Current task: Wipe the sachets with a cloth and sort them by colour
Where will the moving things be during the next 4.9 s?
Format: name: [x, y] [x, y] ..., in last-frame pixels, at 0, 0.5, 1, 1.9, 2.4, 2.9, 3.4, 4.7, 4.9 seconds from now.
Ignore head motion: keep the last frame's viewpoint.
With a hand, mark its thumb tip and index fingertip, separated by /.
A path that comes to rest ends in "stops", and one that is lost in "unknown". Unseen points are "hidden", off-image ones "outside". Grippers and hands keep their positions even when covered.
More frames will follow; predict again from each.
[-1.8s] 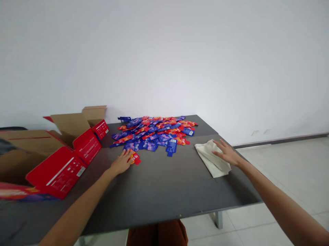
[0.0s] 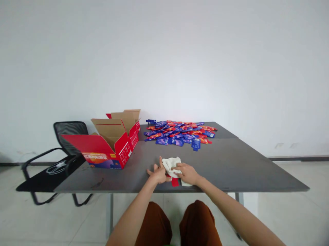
white cloth: [173, 167] [176, 165] [187, 159] [159, 163] [159, 166] [162, 156] [161, 155] [169, 155] [162, 165]
red sachet: [174, 180] [173, 181] [173, 172] [165, 160] [161, 154] [158, 170] [158, 168] [159, 164] [155, 158]
left hand: [172, 179]/[164, 157] [170, 176]/[164, 155] [170, 178]/[176, 152] [152, 183]/[162, 173] [150, 187]/[162, 178] [146, 188]/[162, 179] [150, 187]/[163, 178] [160, 171]/[156, 161] [161, 172]/[156, 167]
right hand: [175, 170]/[171, 167] [178, 173]/[175, 167] [187, 157]/[183, 157] [155, 165]/[157, 162] [158, 168]/[154, 161] [160, 162]/[159, 158] [160, 161]/[160, 159] [177, 156]/[167, 152] [172, 167]/[162, 163]

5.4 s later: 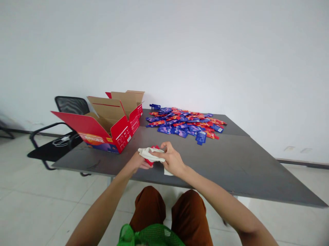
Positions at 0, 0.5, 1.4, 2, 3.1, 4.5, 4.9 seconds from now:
white cloth: [153, 156] [158, 153] [154, 163] [167, 148] [213, 159] stops
red sachet: [150, 160] [151, 162] [149, 153] [154, 161] [133, 143] stops
blue sachet: hidden hidden hidden hidden [165, 131] [166, 129] [168, 141]
left hand: [151, 154]/[153, 158] [147, 163]/[152, 164] [147, 161]/[152, 159] [146, 166]/[149, 167] [136, 155]/[141, 152] [160, 134]/[164, 128] [158, 146]/[162, 142]
right hand: [162, 160]/[151, 152] [160, 158]/[154, 154] [157, 167]/[146, 165] [166, 153]/[161, 146] [209, 164]/[211, 156] [212, 166]/[210, 157] [212, 166]/[210, 157]

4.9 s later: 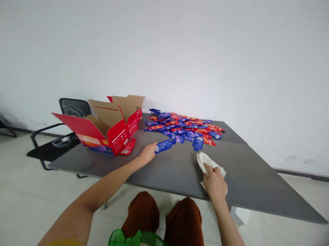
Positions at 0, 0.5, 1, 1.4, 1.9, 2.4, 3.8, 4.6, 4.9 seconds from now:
white cloth: [208, 166] [173, 167] [174, 164] [155, 168] [173, 161] [165, 162] [182, 157] [164, 164] [177, 160]
blue sachet: [164, 146] [160, 173] [160, 173] [174, 165] [162, 172] [161, 174] [166, 164] [158, 172] [162, 168]
left hand: [155, 150]/[158, 146] [156, 172]/[154, 163] [160, 180]/[159, 171] [158, 183]/[158, 175] [159, 182]/[158, 173] [160, 182]/[158, 173] [163, 176]/[161, 168] [156, 168]/[158, 170] [153, 168]/[157, 170]
right hand: [207, 172]/[206, 163] [174, 177]/[171, 166] [170, 168]/[172, 161] [158, 176]/[157, 169] [169, 169]/[170, 164] [165, 167]/[166, 164] [186, 159]/[179, 156] [171, 172]/[163, 165] [182, 165]/[175, 159]

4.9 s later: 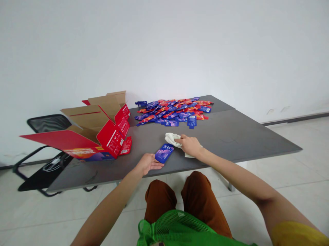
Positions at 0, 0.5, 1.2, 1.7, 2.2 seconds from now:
white cloth: [176, 141] [170, 144] [163, 149] [162, 154] [186, 154]
blue sachet: [164, 153] [161, 154] [159, 158] [162, 162] hidden
right hand: [182, 144]/[173, 141] [174, 149]/[168, 146] [168, 154]/[161, 150] [166, 158]/[159, 154] [188, 157]/[183, 152]

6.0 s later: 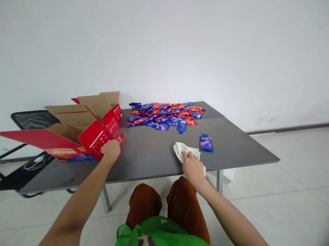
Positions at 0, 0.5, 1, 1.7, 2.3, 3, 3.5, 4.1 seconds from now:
white cloth: [186, 154] [187, 154] [185, 153] [154, 158] [156, 153] [150, 154] [147, 150] [147, 148]
red sachet: [118, 141] [112, 148] stops
blue sachet: hidden hidden [161, 135] [149, 148] [140, 152] [145, 146] [148, 158] [149, 157]
left hand: [114, 145]/[114, 146] [136, 130]/[134, 130] [158, 140]/[166, 134] [146, 172]/[152, 166] [147, 169]/[150, 163] [146, 166]/[150, 164] [146, 165]/[150, 157] [146, 163]/[149, 156]
right hand: [187, 159]/[183, 153] [187, 159]/[183, 152] [187, 159]/[182, 152] [163, 162]/[152, 160] [159, 158]/[152, 154] [158, 156]/[150, 158] [154, 152]/[145, 151] [154, 150]/[146, 151]

